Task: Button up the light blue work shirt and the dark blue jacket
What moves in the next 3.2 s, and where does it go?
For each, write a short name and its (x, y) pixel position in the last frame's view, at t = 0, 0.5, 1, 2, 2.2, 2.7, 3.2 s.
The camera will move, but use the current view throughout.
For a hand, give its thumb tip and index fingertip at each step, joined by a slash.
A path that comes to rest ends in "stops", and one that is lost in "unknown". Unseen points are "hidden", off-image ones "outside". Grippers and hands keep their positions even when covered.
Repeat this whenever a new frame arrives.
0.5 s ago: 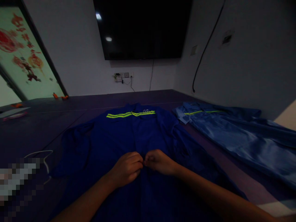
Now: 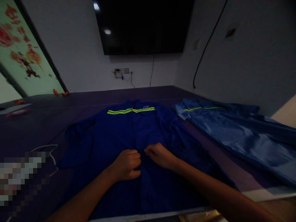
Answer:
left hand: (139, 170)/(135, 171) (137, 198)/(144, 201) (140, 191)/(144, 195) (144, 189)/(146, 193) (146, 191)/(145, 186) (145, 194)/(145, 185) unknown
right hand: (144, 151)/(147, 157) (147, 220)/(147, 197) (155, 191)/(155, 198) (151, 191)/(147, 196) (154, 192)/(148, 199) (150, 191)/(151, 198) (177, 162)/(171, 156)

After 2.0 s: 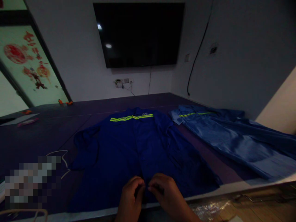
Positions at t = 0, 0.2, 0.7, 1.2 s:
left hand: (144, 184)/(147, 189) (146, 187)/(145, 183) (145, 190)/(145, 182) unknown
right hand: (150, 187)/(148, 191) (153, 187)/(148, 194) (150, 186)/(151, 194) (171, 160)/(168, 157)

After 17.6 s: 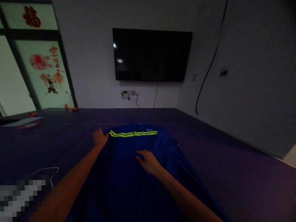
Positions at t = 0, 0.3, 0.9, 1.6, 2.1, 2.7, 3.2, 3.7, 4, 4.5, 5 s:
dark blue jacket with reflective stripes: (134, 168) (135, 164) (135, 157) stops
left hand: (109, 133)/(103, 129) (131, 136)/(131, 133) (134, 139)/(133, 138) (135, 138)/(136, 139) (133, 138)/(136, 139) (134, 138)/(136, 139) stops
right hand: (137, 158)/(135, 152) (145, 144)/(142, 145) (138, 139)/(135, 137) (139, 140)/(136, 139) stops

